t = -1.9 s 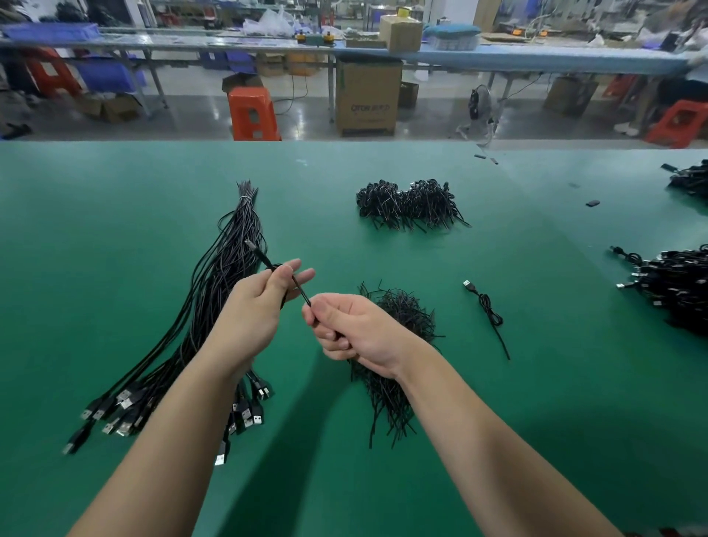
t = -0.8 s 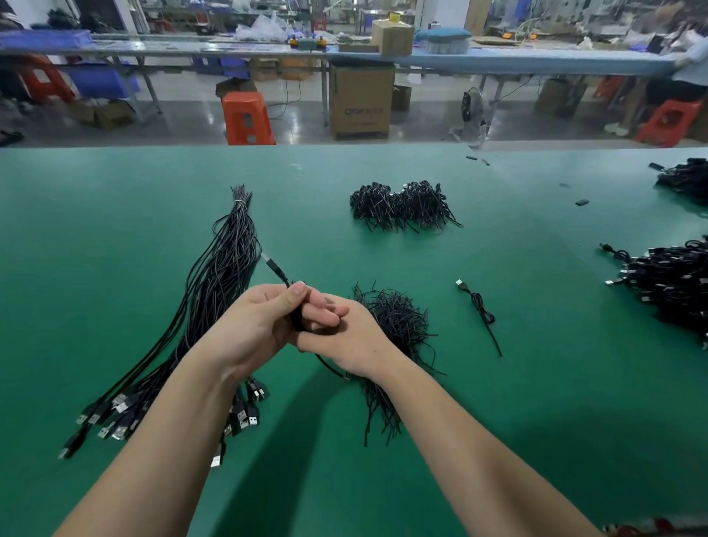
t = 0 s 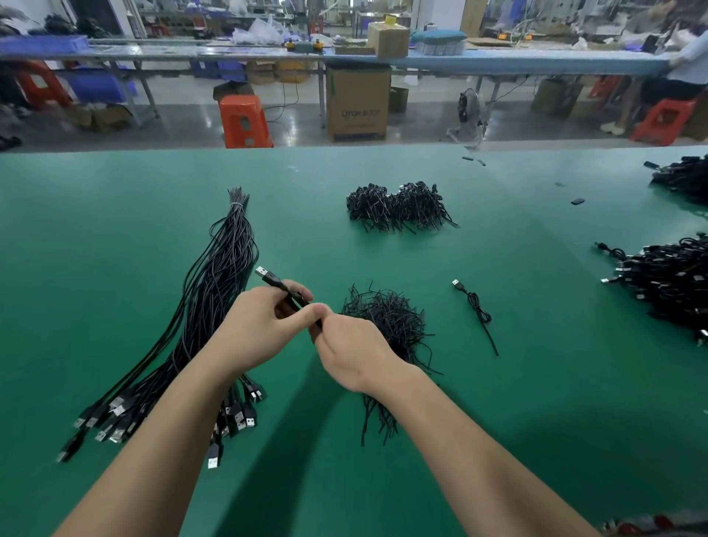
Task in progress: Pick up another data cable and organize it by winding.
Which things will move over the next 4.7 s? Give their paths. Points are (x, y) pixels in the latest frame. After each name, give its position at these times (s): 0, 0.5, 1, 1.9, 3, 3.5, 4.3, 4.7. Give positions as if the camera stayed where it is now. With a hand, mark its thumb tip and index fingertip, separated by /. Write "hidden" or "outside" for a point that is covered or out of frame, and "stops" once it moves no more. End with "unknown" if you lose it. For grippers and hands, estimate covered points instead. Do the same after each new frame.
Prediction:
black USB cable: (310, 313) (314, 318) (324, 308) (378, 295) (326, 311) (337, 304) (322, 321) (314, 325)
black twist tie: hidden hidden hidden hidden (334, 294) (337, 308) (329, 310) (318, 320)
left hand: (321, 304)/(310, 310) (314, 304)/(308, 316) (335, 297)/(325, 306) (339, 358)/(333, 373) (312, 312)/(321, 318) (323, 317)/(333, 322) (313, 301)/(319, 305) (316, 310)/(319, 310)
right hand: (313, 324)/(320, 326) (298, 324)/(297, 323) (330, 312)/(329, 330) (377, 294)/(367, 308) (329, 313)/(331, 331) (341, 304)/(334, 316) (327, 320)/(335, 334) (313, 329)/(331, 346)

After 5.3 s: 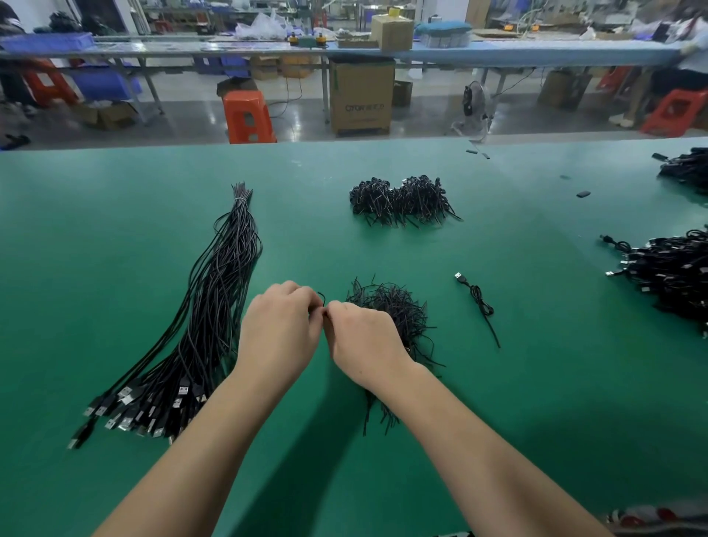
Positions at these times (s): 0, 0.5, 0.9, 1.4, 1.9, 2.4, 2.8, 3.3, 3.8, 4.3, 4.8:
right hand: (323, 314)/(333, 321) (329, 292)/(315, 305) (327, 297)/(317, 300) (321, 306)/(317, 305) (328, 310)/(319, 313) (324, 310)/(318, 314) (327, 309)/(317, 287) (315, 318)/(316, 308) (331, 305)/(318, 302) (325, 309)/(325, 310) (332, 312)/(317, 297)

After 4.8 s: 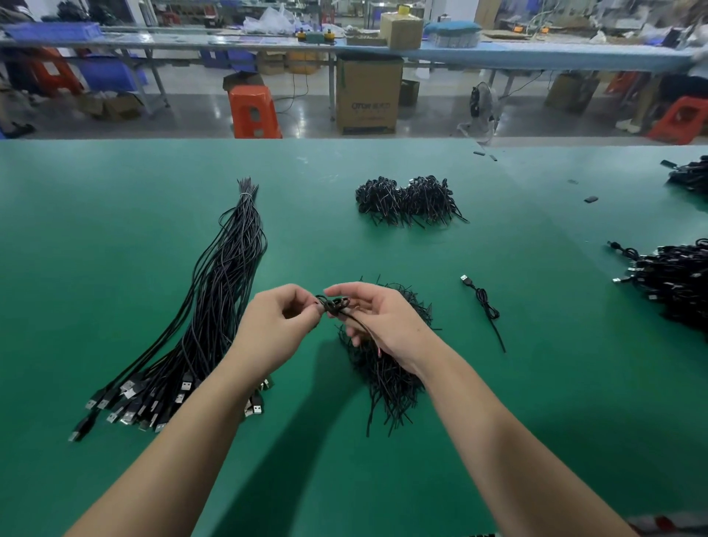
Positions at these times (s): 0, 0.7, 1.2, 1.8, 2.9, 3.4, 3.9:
black USB cable: (334, 306) (344, 321) (338, 309) (335, 310) (469, 301) (464, 300) (480, 296)
coiled black USB cable: (487, 304) (487, 304) (487, 304) (487, 304) (487, 304) (470, 289) (485, 291)
left hand: (318, 307)/(316, 315) (324, 311)/(329, 315) (325, 304)/(324, 310) (320, 303)/(324, 306) (291, 345)/(284, 317) stops
right hand: (340, 312)/(325, 296) (340, 301)/(334, 300) (333, 297)/(327, 308) (332, 293)/(318, 316) (461, 296)/(474, 303) (463, 304)/(479, 305) (484, 299)/(496, 304)

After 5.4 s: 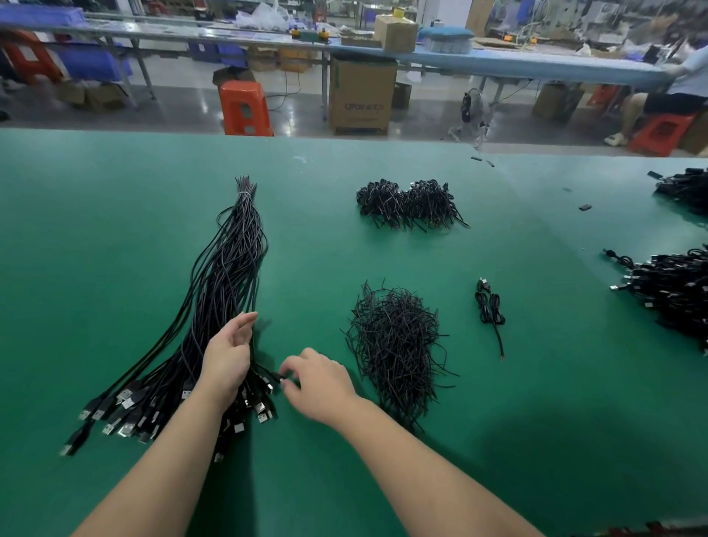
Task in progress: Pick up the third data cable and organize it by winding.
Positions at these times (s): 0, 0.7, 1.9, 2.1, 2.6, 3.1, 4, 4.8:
black USB cable: (265, 374) (283, 370) (302, 330) (301, 319) (344, 302) (404, 326) (409, 319) (326, 305)
left hand: (247, 354)/(259, 317) (264, 348)/(282, 328) (271, 334)/(266, 316) (272, 332)/(269, 316) (282, 339)/(274, 316) (277, 339)/(276, 322) (384, 241)/(399, 253) (261, 204)/(306, 184)
right hand: (283, 378)/(281, 372) (284, 368)/(285, 361) (372, 257)/(360, 276) (392, 235)/(375, 253) (515, 138)/(483, 149) (562, 70)/(525, 85) (390, 206)/(376, 221) (323, 295)/(340, 337)

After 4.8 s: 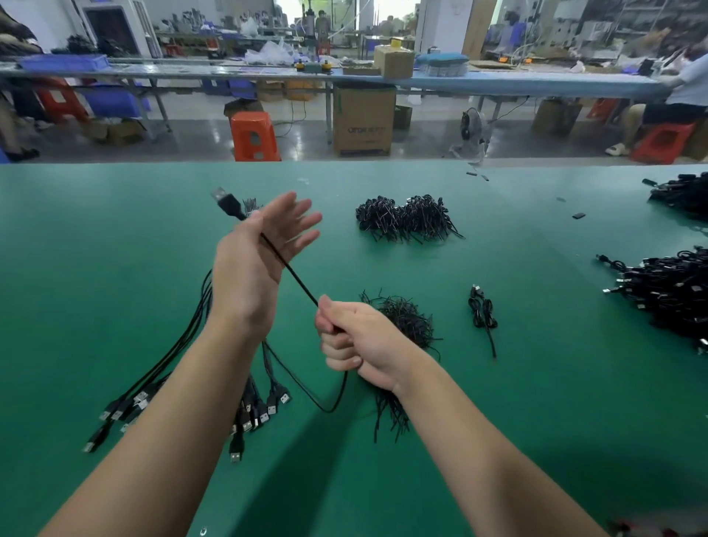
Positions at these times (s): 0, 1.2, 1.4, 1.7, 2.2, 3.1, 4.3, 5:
black USB cable: (315, 303) (306, 326) (306, 332) (313, 341) (315, 317) (297, 334) (306, 309) (324, 336)
left hand: (258, 218)/(296, 201) (273, 265)/(302, 265) (294, 274)/(320, 289) (317, 338)/(323, 368) (307, 318)/(312, 327) (305, 335)/(309, 358) (308, 282)/(326, 291) (339, 312)/(346, 336)
right hand: (314, 296)/(328, 331) (315, 325)/(320, 355) (332, 316)/(330, 343) (322, 323)/(327, 349) (336, 305)/(336, 333) (326, 304)/(327, 329) (309, 347)/(311, 319) (308, 358)/(333, 349)

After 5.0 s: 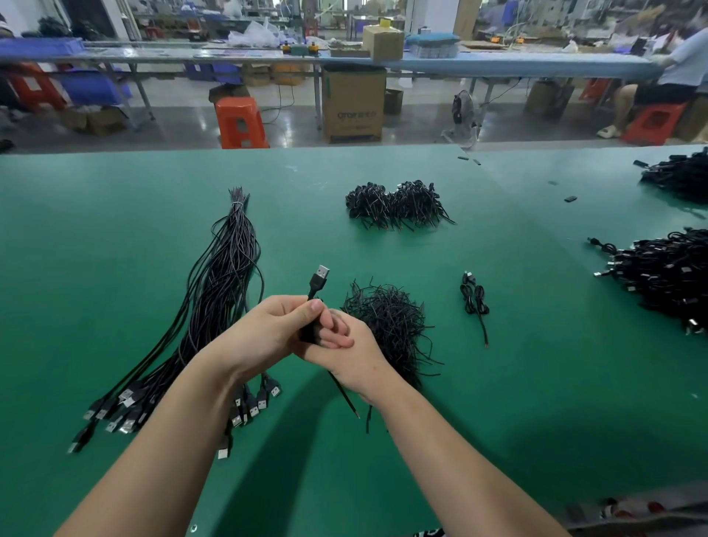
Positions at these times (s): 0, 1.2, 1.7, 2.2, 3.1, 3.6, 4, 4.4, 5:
black USB cable: (311, 328) (321, 327) (318, 323) (311, 332) (381, 281) (385, 292) (379, 296) (371, 297) (362, 304)
left hand: (326, 303)/(333, 327) (321, 300)/(338, 324) (316, 301)/(291, 339) (309, 315)/(301, 327) (315, 328)/(317, 334) (339, 327)/(333, 333) (325, 339)/(322, 342) (332, 346)/(340, 331) (321, 334)/(321, 335)
right hand: (296, 350)/(321, 341) (314, 342)/(328, 330) (322, 330)/(328, 339) (301, 335)/(300, 339) (381, 279)/(377, 300) (388, 290)/(385, 310) (381, 295)/(377, 315) (374, 296)/(369, 315) (365, 302)/(362, 323)

